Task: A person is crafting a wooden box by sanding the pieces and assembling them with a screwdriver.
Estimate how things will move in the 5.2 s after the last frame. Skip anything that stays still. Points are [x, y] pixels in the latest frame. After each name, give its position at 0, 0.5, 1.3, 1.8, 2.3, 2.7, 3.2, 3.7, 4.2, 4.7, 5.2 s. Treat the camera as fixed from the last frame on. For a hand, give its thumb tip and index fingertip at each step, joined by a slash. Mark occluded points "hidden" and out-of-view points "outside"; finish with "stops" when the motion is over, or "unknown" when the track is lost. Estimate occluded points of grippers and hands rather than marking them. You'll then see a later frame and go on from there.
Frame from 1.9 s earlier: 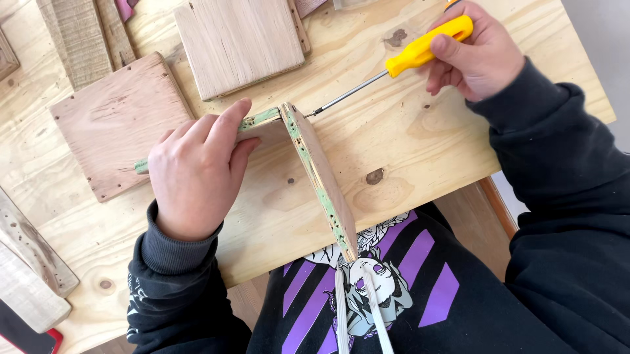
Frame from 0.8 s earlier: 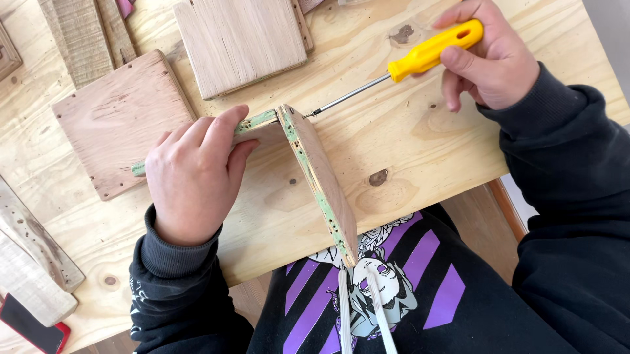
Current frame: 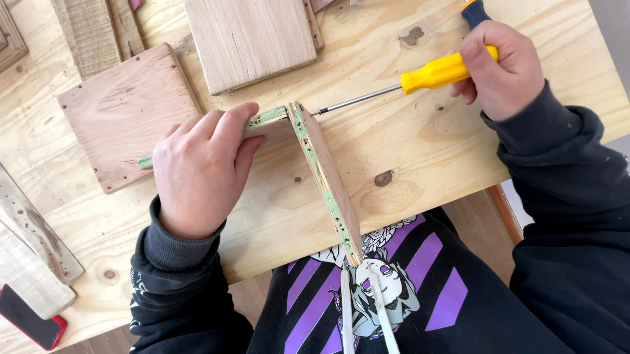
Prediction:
yellow-handled screwdriver: [430, 75] [426, 71] [421, 70] [424, 80] [407, 109] [403, 106] [403, 111] [403, 103] [406, 104] [400, 100] [400, 101]
L-shaped pair of joined plywood panels: [308, 148] [303, 148] [301, 150] [302, 150] [299, 147] [297, 145] [299, 149] [296, 147] stops
left hand: [262, 132]/[250, 111] [258, 131]/[246, 111] [256, 132]/[244, 113] [255, 131]/[242, 118] [258, 137]/[237, 124] [253, 134]/[227, 126] [254, 135]/[229, 128] [253, 132]/[229, 125] [257, 134]/[235, 120] stops
right hand: [466, 36]/[462, 59] [455, 69]/[464, 46] [444, 72]/[455, 46] [422, 101]/[439, 55] [399, 116]/[416, 99] [397, 117]/[391, 95] [394, 113]/[408, 100] [399, 97]/[404, 88] [398, 114]/[403, 97] [394, 102]/[397, 90] [394, 98]/[399, 90]

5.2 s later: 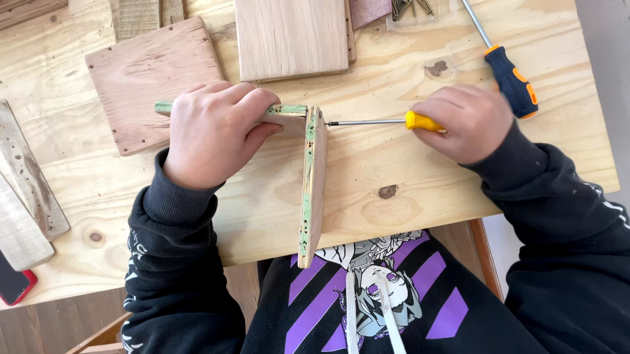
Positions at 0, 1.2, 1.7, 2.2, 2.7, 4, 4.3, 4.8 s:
right hand: [411, 118]/[418, 111] [411, 116]/[414, 113] [413, 148]/[418, 130] [405, 148]/[409, 126] [402, 139]/[415, 131] [399, 133]/[419, 113] [401, 132]/[415, 107] [408, 137]/[406, 123]

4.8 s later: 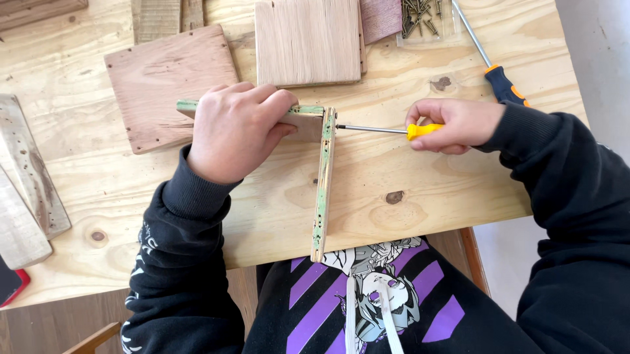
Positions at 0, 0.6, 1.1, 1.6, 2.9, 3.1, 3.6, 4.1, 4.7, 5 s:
yellow-handled screwdriver: [418, 132] [420, 135] [416, 135] [413, 136] [449, 107] stops
small metal screw: hidden hidden hidden hidden [412, 15] [373, 99] [341, 132] hidden hidden hidden
left hand: [295, 127]/[281, 110] [292, 127]/[278, 112] [287, 131]/[278, 114] [283, 130]/[279, 111] [290, 126]/[273, 111] [292, 125]/[272, 112] [293, 120]/[278, 107] [291, 125]/[275, 110] [272, 99]/[285, 109] [273, 96]/[285, 110]
right hand: [414, 147]/[412, 134] [401, 143]/[421, 133] [413, 141]/[410, 119] [409, 138]/[407, 148] [417, 23]/[416, 10] [377, 97]/[378, 90] [347, 129]/[350, 128] [348, 132]/[346, 132] [367, 109]/[367, 88] [348, 124]/[350, 107]

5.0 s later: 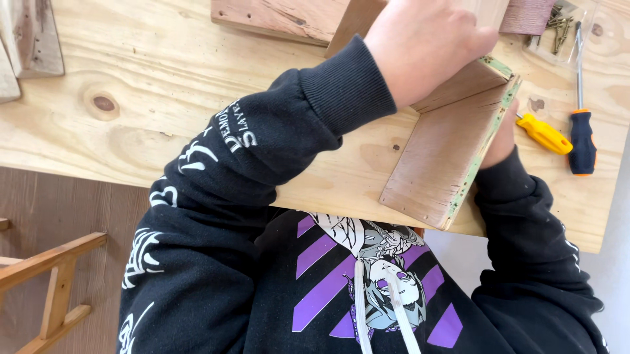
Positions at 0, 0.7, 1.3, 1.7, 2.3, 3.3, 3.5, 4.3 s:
yellow-handled screwdriver: [541, 132] [526, 128] [521, 146] [516, 144] [537, 146] [519, 146] [518, 143] [522, 138]
small metal screw: hidden hidden [482, 110] [449, 109] [468, 110] [445, 108] [439, 107] [439, 108]
left hand: [442, 35]/[450, 58] [437, 77]/[448, 52] [445, 73]/[449, 52] [445, 74]/[453, 52] [447, 75]/[454, 52] [442, 72]/[449, 49] stops
right hand: [432, 104]/[444, 87] [523, 138]/[530, 124] [522, 151]/[529, 139] [518, 152]/[524, 138] [547, 147]/[538, 143] [516, 153]/[526, 136] [534, 142]/[539, 132] [531, 148]/[550, 134]

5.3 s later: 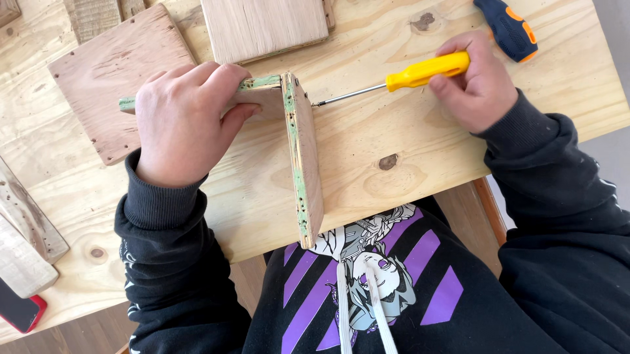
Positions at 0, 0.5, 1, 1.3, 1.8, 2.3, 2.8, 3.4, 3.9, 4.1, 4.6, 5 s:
yellow-handled screwdriver: [413, 75] [413, 77] [413, 76] [414, 79] [415, 85] [412, 80] [413, 87] [411, 83] [413, 83] [413, 82] [414, 87] [419, 93]
L-shaped pair of joined plywood panels: [295, 120] [295, 120] [295, 121] [295, 121] [296, 121] [296, 123] [297, 122] [297, 121] [297, 122] [297, 121] [293, 122] [265, 161]
small metal screw: [316, 104] [315, 105] [315, 105] [316, 106] [316, 105] [316, 106] [317, 105] [318, 105] [317, 106] [316, 106] [319, 107] [306, 97]
left hand: [255, 103]/[231, 92] [255, 103]/[231, 92] [255, 103]/[231, 92] [257, 104]/[233, 91] [256, 104]/[232, 92] [255, 106]/[233, 94] [257, 105]/[235, 92] [256, 103]/[233, 91] [257, 104]/[235, 93] [257, 104]/[235, 92] [258, 106]/[237, 93] [237, 127]/[210, 125]
right hand: [434, 78]/[445, 53] [434, 76]/[440, 60] [420, 89]/[438, 56] [444, 76]/[447, 46] [443, 69]/[437, 67] [419, 98]/[440, 59] [416, 97]/[436, 69] [414, 94]/[434, 65] [417, 95]/[441, 63] [420, 96]/[439, 66] [414, 103]/[429, 73] [429, 108]/[440, 75]

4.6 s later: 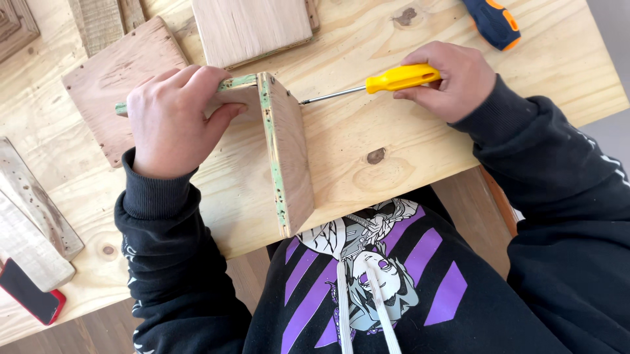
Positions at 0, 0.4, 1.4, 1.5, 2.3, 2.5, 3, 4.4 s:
yellow-handled screwdriver: [394, 80] [394, 84] [402, 74] [398, 73] [405, 76] [403, 83] [394, 84] [467, 38]
L-shaped pair of joined plywood panels: [274, 118] [241, 153] [243, 159] [246, 157] [250, 164] [251, 162] [252, 160] [328, 79]
small metal screw: hidden [227, 121] [231, 142] [233, 136] [237, 149] [235, 144] [233, 137] hidden
small metal screw: [302, 103] [285, 93] [289, 97] [286, 97] [290, 98] [288, 98] [283, 100] hidden
left hand: [239, 103]/[217, 92] [213, 123]/[188, 122] [192, 136]/[187, 134] [192, 134]/[186, 132] [181, 144]/[185, 141] [180, 146]/[183, 140] [187, 153]/[180, 139] [289, 80]/[268, 60]
right hand: [394, 95]/[407, 65] [406, 98]/[414, 65] [421, 78]/[432, 50] [425, 83]/[433, 49] [432, 82]/[442, 56] [431, 86]/[438, 64] [421, 92]/[424, 64] [514, 45]/[512, 22]

